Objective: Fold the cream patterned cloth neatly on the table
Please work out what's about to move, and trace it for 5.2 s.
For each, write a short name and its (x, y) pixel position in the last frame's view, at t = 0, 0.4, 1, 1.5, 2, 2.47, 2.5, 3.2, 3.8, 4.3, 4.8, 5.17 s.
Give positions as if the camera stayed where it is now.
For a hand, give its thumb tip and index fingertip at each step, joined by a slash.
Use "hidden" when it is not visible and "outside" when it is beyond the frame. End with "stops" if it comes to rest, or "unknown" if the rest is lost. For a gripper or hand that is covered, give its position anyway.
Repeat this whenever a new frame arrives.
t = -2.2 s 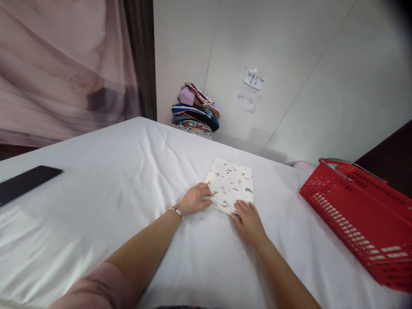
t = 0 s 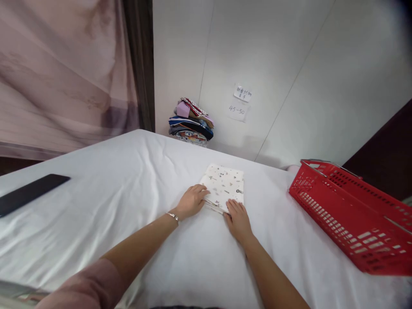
left hand: (203, 199)/(210, 194) (203, 203)/(212, 197) (204, 202)/(207, 200) (203, 202)/(206, 200) (203, 201)/(207, 196) (204, 202)/(206, 198) (204, 202)/(206, 199) (203, 201)/(203, 200) (203, 202)/(204, 199) (203, 202)/(206, 197) (206, 205)/(210, 200) (209, 205)/(211, 204)

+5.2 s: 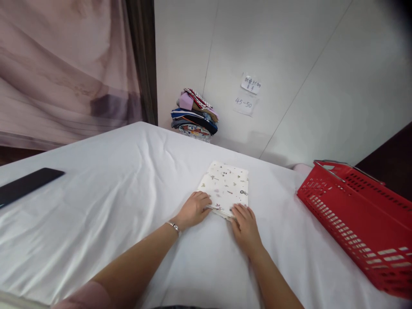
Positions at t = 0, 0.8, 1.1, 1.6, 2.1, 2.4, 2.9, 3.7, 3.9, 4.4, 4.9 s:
right hand: (233, 219)/(228, 208) (235, 217)/(230, 215) (236, 215)/(233, 218) stops

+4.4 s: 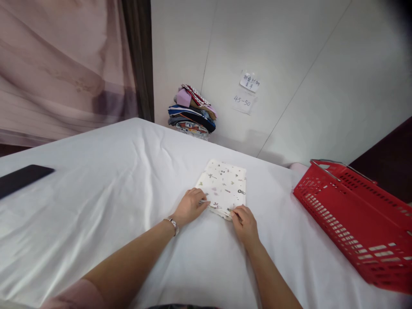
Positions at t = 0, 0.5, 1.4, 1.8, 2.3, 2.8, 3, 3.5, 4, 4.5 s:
left hand: (208, 202)/(206, 203) (208, 202)/(206, 204) (208, 202)/(205, 203) (209, 204)/(211, 203) (210, 205)/(211, 207) (211, 210)/(215, 209) (211, 209)/(210, 212) (202, 200)/(202, 201) (215, 208)/(215, 209) (202, 187)/(199, 182)
right hand: (234, 213)/(231, 216) (234, 213)/(231, 216) (233, 214)/(230, 213) (230, 214)/(228, 213) (226, 213)/(223, 212) (215, 211)/(212, 212) (221, 215)/(217, 214) (251, 226)/(246, 223) (231, 217)/(226, 216) (243, 202)/(245, 194)

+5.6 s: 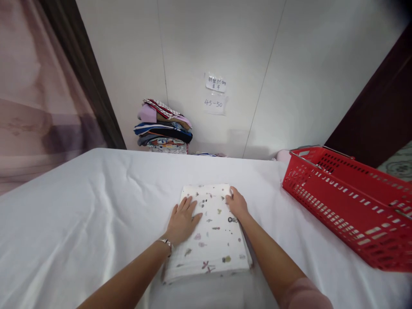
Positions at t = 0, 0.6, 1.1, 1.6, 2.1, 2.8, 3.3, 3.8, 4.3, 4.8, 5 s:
cream patterned cloth: (208, 227) (209, 228) (209, 228) (209, 228) (194, 227) (194, 229) (192, 221) stops
left hand: (199, 215)/(196, 203) (209, 212)/(207, 199) (202, 208)/(199, 198) (188, 228)/(180, 214) (173, 216)/(170, 205) (174, 215)/(170, 202) (165, 207)/(166, 200) (156, 257)/(160, 248) (158, 257)/(158, 261) (160, 264)/(165, 252) (161, 260)/(163, 256)
right hand: (229, 196)/(230, 188) (212, 200)/(219, 188) (213, 199)/(220, 188) (213, 210)/(218, 198) (204, 246)/(208, 224) (220, 198)/(222, 192) (227, 224)/(227, 209) (201, 241)/(195, 238) (204, 242)/(198, 237) (227, 235)/(221, 227) (229, 236)/(222, 228)

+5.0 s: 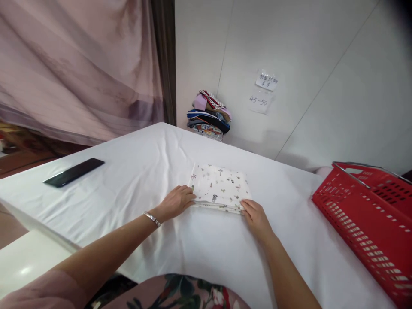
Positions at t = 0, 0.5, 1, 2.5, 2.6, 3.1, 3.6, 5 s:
cream patterned cloth: (220, 188) (218, 188) (217, 191) (211, 187) stops
left hand: (194, 202)/(195, 201) (192, 204)/(195, 203) (185, 191)/(187, 191) (192, 191)/(190, 183) (192, 191)/(190, 183) (193, 190)/(190, 183) (195, 191)/(191, 181) (201, 201)/(205, 191)
right hand: (244, 210)/(239, 203) (244, 208)/(240, 205) (199, 211)/(197, 196) (194, 171)/(198, 165) (194, 172)/(198, 166) (215, 208)/(217, 198) (248, 200)/(252, 195) (218, 208)/(220, 193)

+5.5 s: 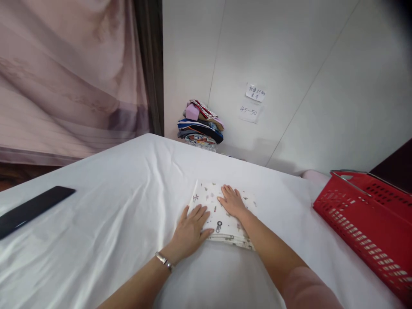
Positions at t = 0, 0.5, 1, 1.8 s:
cream patterned cloth: (223, 212) (223, 212) (229, 223) (237, 235)
left hand: (211, 230)/(211, 214) (211, 231)/(211, 214) (212, 234)/(212, 218) (200, 224)/(192, 211)
right hand: (218, 198)/(221, 188) (249, 213)/(250, 204) (254, 224)/(260, 211) (264, 237)/(270, 223)

